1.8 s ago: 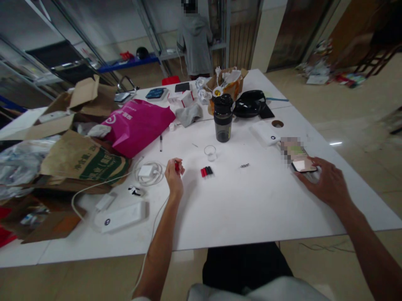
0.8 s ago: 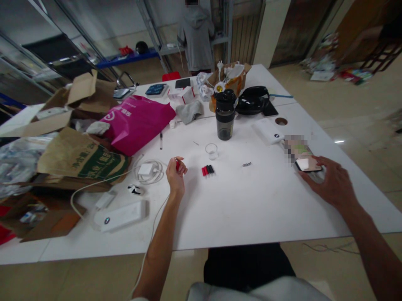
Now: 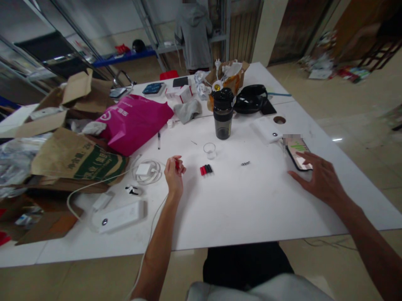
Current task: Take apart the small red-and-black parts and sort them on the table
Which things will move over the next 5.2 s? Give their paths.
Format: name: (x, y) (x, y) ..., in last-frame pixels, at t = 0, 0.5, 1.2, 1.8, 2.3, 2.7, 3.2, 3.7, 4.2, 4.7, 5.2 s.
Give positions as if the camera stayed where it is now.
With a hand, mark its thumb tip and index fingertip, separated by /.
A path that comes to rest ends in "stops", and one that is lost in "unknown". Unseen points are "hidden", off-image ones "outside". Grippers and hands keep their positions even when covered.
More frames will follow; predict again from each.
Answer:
red banana socket with metal stem: (178, 165) (178, 165) (182, 166) (185, 167) (187, 167) (190, 167) (224, 174) (237, 162) hidden hidden hidden
left hand: (175, 156)/(180, 159) (175, 156)/(180, 160) (178, 160)/(177, 165) (182, 159)/(188, 162) (196, 164)/(190, 164) (196, 163)/(196, 165) (237, 168)/(235, 171) (252, 156)/(253, 156) (259, 159)/(261, 158) (258, 160)/(259, 159) (256, 161)/(257, 162)
right hand: (292, 172)/(300, 152) (290, 171)/(298, 154) (303, 178)/(315, 163) (302, 177)/(316, 167) (303, 176)/(315, 170) (303, 176)/(315, 169) (304, 176)/(314, 168) (304, 176)/(314, 167) (302, 177)/(322, 160) (296, 174)/(316, 152) (292, 173)/(311, 150)

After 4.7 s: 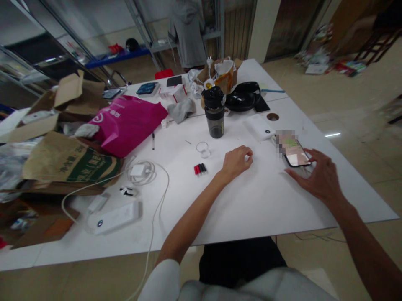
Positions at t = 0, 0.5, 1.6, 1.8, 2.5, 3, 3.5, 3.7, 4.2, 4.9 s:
red banana socket with metal stem: hidden hidden hidden hidden hidden (159, 161) (162, 161) (165, 160) (176, 160) (194, 160)
left hand: (250, 157)/(252, 157) (249, 158)/(250, 159) (249, 158)/(248, 156) (249, 156)/(245, 155) (143, 151)/(157, 161) (152, 154)/(160, 153) (157, 152)/(162, 155) (160, 152)/(164, 155) (176, 155)/(173, 153) (202, 172)/(193, 155)
right hand: (288, 171)/(307, 148) (284, 170)/(302, 146) (287, 170)/(303, 148) (288, 173)/(306, 151) (288, 172)/(307, 151) (293, 171)/(307, 156) (296, 169)/(309, 171) stops

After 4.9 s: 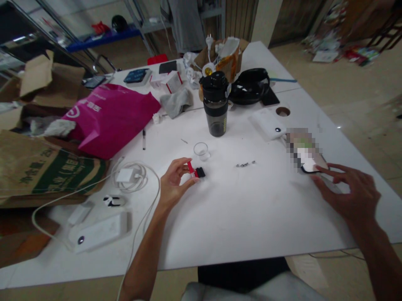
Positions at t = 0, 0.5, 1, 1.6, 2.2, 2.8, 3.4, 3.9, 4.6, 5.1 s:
red banana socket with metal stem: (190, 167) (204, 175) (206, 177) (206, 177) (206, 174) (208, 173) (207, 174) (205, 175) stops
left hand: (200, 182)/(190, 161) (210, 184)/(207, 168) (213, 186)/(210, 172) (213, 184)/(208, 172) (213, 183)/(208, 169) (212, 182)/(210, 169) (212, 181)/(208, 170) (208, 181)/(207, 170) (205, 181)/(206, 170) (194, 174)/(191, 168)
right hand: (313, 176)/(328, 181) (306, 176)/(333, 155) (302, 179)/(326, 153) (301, 180)/(327, 153) (298, 176)/(322, 147) (296, 177)/(314, 150) (300, 174)/(324, 155) (297, 175)/(322, 149) (308, 179)/(333, 183) (309, 177)/(325, 176)

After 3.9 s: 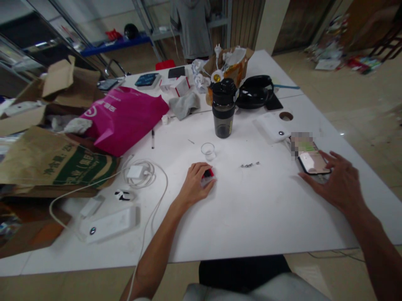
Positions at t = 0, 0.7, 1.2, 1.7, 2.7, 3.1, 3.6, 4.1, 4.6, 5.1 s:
left hand: (214, 179)/(213, 169) (211, 179)/(212, 169) (201, 172)/(199, 165) (194, 189)/(188, 172) (201, 184)/(196, 172) (200, 183)/(197, 172) (197, 176)/(193, 167) (174, 160)/(173, 161) stops
right hand: (300, 176)/(324, 151) (310, 180)/(334, 184) (312, 178)/(327, 177) (313, 178)/(332, 184) (313, 178)/(331, 182) (313, 178)/(329, 181) (312, 178)/(328, 178) (305, 177)/(329, 157) (303, 173)/(321, 154) (303, 172)/(320, 156)

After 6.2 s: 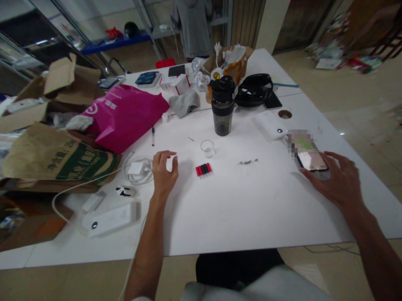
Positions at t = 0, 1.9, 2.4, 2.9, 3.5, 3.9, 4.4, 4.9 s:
right hand: (301, 170)/(319, 155) (310, 169)/(317, 171) (311, 169)/(316, 170) (310, 168)/(317, 170) (301, 169)/(320, 150) (299, 169)/(312, 147) (297, 168)/(310, 146) (303, 171)/(317, 150)

